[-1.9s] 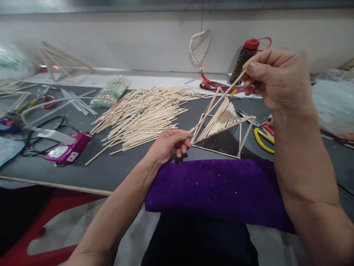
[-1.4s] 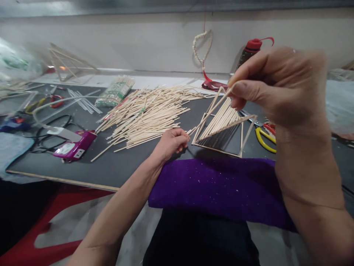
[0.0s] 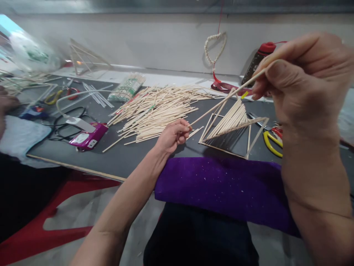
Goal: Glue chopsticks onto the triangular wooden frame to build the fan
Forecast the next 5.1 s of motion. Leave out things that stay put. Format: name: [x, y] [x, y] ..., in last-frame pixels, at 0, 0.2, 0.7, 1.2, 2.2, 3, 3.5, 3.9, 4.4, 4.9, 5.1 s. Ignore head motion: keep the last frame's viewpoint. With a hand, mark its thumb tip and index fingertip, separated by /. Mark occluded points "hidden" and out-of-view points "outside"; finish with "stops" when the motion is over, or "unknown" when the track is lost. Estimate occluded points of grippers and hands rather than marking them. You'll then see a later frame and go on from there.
wooden chopstick: [228, 97] [235, 88] [242, 84] [240, 91] [221, 115] [224, 115] [223, 115] [223, 117] stops
wooden chopstick: [188, 137] [188, 137] [182, 140] [166, 136] [162, 137] stops
left hand: [189, 131]/[187, 130] [188, 128]/[187, 128] [185, 128]/[183, 129] [183, 126]/[183, 126] [201, 136]/[203, 130] [203, 141]/[204, 141] stops
right hand: [260, 66]/[263, 64] [286, 50]/[290, 52] [287, 50]/[290, 53] [279, 58]/[282, 59] [238, 87]/[240, 86] [242, 90]/[244, 89] [240, 90]/[242, 91] [240, 91]/[242, 91] [241, 89]/[240, 91] [240, 89]/[237, 92] [239, 90]/[238, 95]

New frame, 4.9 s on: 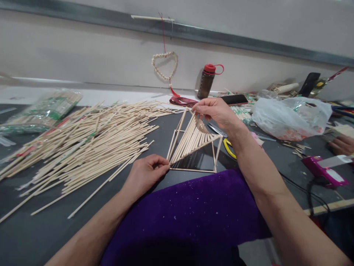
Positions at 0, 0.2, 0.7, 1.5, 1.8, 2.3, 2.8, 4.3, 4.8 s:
wooden chopstick: [182, 137] [182, 137] [182, 139] [183, 139] [183, 138] [181, 138] [181, 138] outside outside
left hand: [169, 167]/[169, 168] [168, 167]/[169, 168] [168, 167]/[169, 168] [168, 168]/[171, 169] [168, 169]/[171, 169] [169, 166]/[169, 168] [169, 166]/[170, 167] outside [197, 228]/[191, 224]
right hand: [195, 109]/[193, 111] [194, 109]/[195, 114] [194, 113]/[196, 116] [195, 115]/[198, 116] [195, 115]/[197, 116] [194, 111]/[196, 115] [194, 111]/[196, 114] [237, 168]/[233, 167] [228, 148]/[230, 141]

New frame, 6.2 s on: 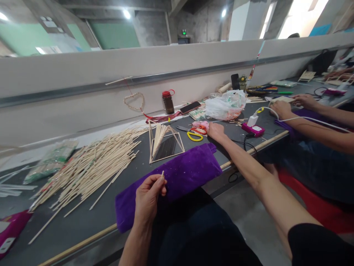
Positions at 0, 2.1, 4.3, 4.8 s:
wooden chopstick: [160, 191] [163, 188] hidden [184, 132]
scissors with yellow and red handles: [192, 134] [187, 116] hidden [205, 117]
pink hot glue gun: [201, 126] hidden [210, 125] [213, 124]
right hand: [209, 128]/[211, 127] [190, 113]/[192, 113] [202, 127]/[204, 129] [208, 133]/[209, 132]

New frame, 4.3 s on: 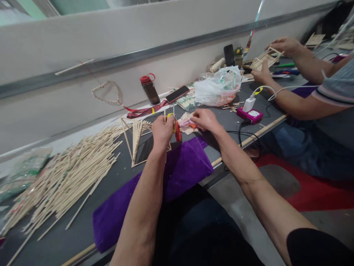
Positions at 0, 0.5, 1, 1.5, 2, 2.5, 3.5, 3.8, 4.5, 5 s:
wooden chopstick: hidden [165, 130] [141, 156] [127, 189] [124, 192] [122, 195] [126, 195] [125, 196] [131, 193] [142, 195]
scissors with yellow and red handles: hidden [172, 116] [162, 130] [152, 150] [150, 154] [149, 157] [159, 158] [159, 158] [166, 156] [174, 161]
right hand: [189, 119]/[192, 121] [198, 125]/[199, 123] [199, 122]/[200, 121] [182, 118]/[183, 118] [176, 119]/[178, 116] unknown

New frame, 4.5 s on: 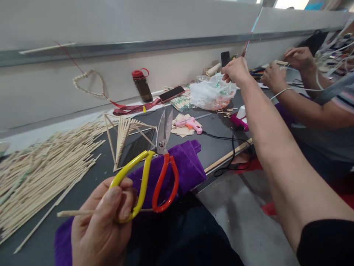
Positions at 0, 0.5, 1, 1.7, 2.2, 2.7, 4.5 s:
wooden chopstick: [108, 212] [123, 214] [125, 211] [95, 231] outside outside hidden
scissors with yellow and red handles: [157, 164] [166, 169] [163, 181] [163, 184] stops
left hand: [123, 185]/[130, 182] [135, 189]/[141, 187] [142, 182]/[146, 188] [131, 178]/[129, 149] [23, 201]/[43, 201] outside unknown
right hand: [222, 72]/[222, 75] [216, 71]/[215, 75] [184, 92]/[187, 97] [127, 147]/[134, 153] [183, 129]/[185, 132] [166, 156]/[162, 155] [217, 72]/[215, 73]

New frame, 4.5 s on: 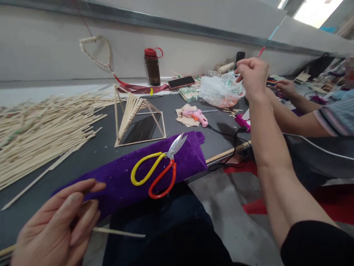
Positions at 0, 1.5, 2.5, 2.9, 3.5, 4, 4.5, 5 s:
wooden chopstick: hidden [129, 95] [119, 112] [119, 112] [119, 114] stops
right hand: [238, 68]/[235, 68] [117, 32]/[129, 46] [118, 82]/[119, 83] [120, 83]/[121, 84] [120, 83]/[125, 86] [121, 87]/[126, 86] [124, 89]/[126, 87] [122, 92]/[123, 89]

